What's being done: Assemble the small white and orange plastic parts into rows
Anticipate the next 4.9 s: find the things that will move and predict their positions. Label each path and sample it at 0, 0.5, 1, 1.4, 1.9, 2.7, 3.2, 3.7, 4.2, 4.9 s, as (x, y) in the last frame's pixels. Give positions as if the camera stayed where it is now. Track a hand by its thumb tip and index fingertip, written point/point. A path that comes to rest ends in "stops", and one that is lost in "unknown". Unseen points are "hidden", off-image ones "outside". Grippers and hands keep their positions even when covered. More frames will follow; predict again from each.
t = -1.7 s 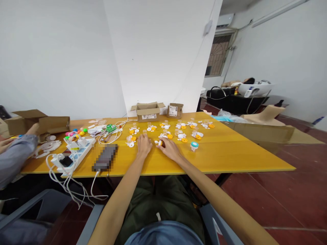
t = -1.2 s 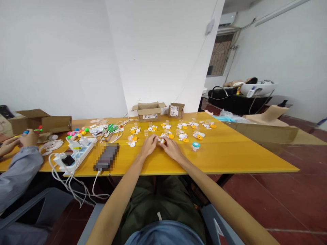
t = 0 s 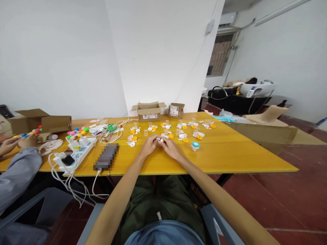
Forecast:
left hand: (158, 140)/(162, 140) (156, 136)/(158, 135) (157, 136)/(158, 135) (159, 139)/(161, 138) (163, 140)/(161, 137) (163, 140)/(162, 137) (163, 140)/(163, 138) (163, 140)/(163, 138) (163, 140)/(163, 138) (149, 138)/(151, 138)
right hand: (158, 142)/(155, 142) (158, 145)/(156, 141) (158, 145)/(157, 145) (160, 139)/(158, 141) (161, 139)/(161, 141) (161, 137)/(162, 143) (161, 136)/(163, 144) (161, 136)/(162, 143) (162, 135)/(163, 144) (159, 137)/(161, 144)

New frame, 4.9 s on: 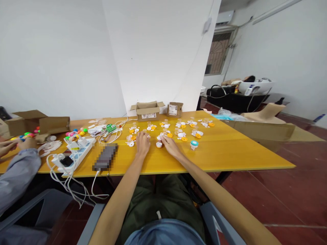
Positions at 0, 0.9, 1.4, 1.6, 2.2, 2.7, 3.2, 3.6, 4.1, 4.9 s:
left hand: (148, 138)/(151, 138) (146, 141)/(149, 140) (156, 136)/(157, 141) (161, 139)/(161, 142) (160, 137)/(161, 137) (162, 139)/(161, 137) (162, 139)/(163, 137) (162, 139)/(163, 136) (162, 139)/(162, 136) (147, 136)/(149, 134)

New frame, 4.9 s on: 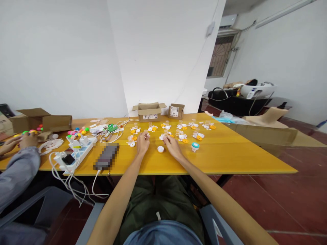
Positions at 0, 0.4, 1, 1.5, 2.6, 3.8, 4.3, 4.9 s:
tiny white plastic part: (148, 135) (147, 138) (148, 139) (149, 139) (150, 138) (156, 136) (150, 138) (149, 139)

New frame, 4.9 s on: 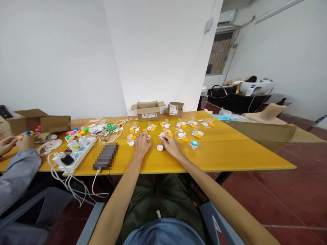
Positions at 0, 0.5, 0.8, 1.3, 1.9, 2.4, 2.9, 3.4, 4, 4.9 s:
round white plastic cap: (160, 148) (160, 148) (160, 148) (160, 148) (160, 148) (159, 148) (157, 147) (160, 142) stops
left hand: (146, 140)/(148, 138) (143, 140)/(147, 137) (144, 140)/(146, 136) (143, 140)/(147, 138) (144, 141)/(148, 138) (144, 139)/(149, 136) (145, 138)/(150, 136) (151, 140)/(155, 138) (157, 145)/(158, 142) (157, 145)/(158, 142)
right hand: (160, 139)/(161, 143) (159, 140)/(160, 143) (159, 140)/(158, 143) (158, 141)/(158, 143) (158, 141)/(158, 143) (156, 143)/(155, 145) (153, 152)/(151, 146) (155, 144)/(156, 142) stops

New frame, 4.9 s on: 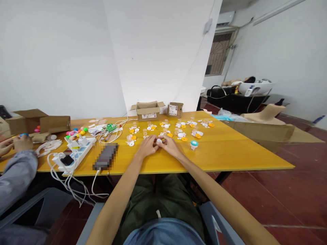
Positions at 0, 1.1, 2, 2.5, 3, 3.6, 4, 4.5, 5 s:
round white plastic cap: (159, 141) (159, 141) (159, 140) (160, 139) (161, 137) (157, 139) (153, 139) stops
left hand: (157, 145)/(158, 143) (157, 145)/(158, 143) (158, 145)/(157, 144) (159, 146)/(158, 146) (162, 150)/(159, 147) (157, 142)/(158, 139) (153, 140)/(153, 140) (151, 140)/(151, 136) (150, 141)/(152, 140)
right hand: (155, 143)/(156, 141) (155, 142)/(156, 142) (157, 139)/(157, 141) (160, 137)/(161, 142) (160, 138)/(161, 140) (156, 140)/(157, 142) (157, 140)/(157, 140) (159, 140)/(158, 141) (161, 144)/(158, 143)

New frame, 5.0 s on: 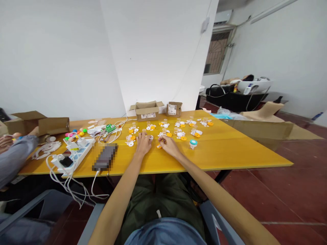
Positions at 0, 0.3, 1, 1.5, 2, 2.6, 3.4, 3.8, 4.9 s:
left hand: (150, 141)/(152, 140) (150, 141)/(151, 139) (156, 146)/(160, 145) (156, 147)/(158, 147) stops

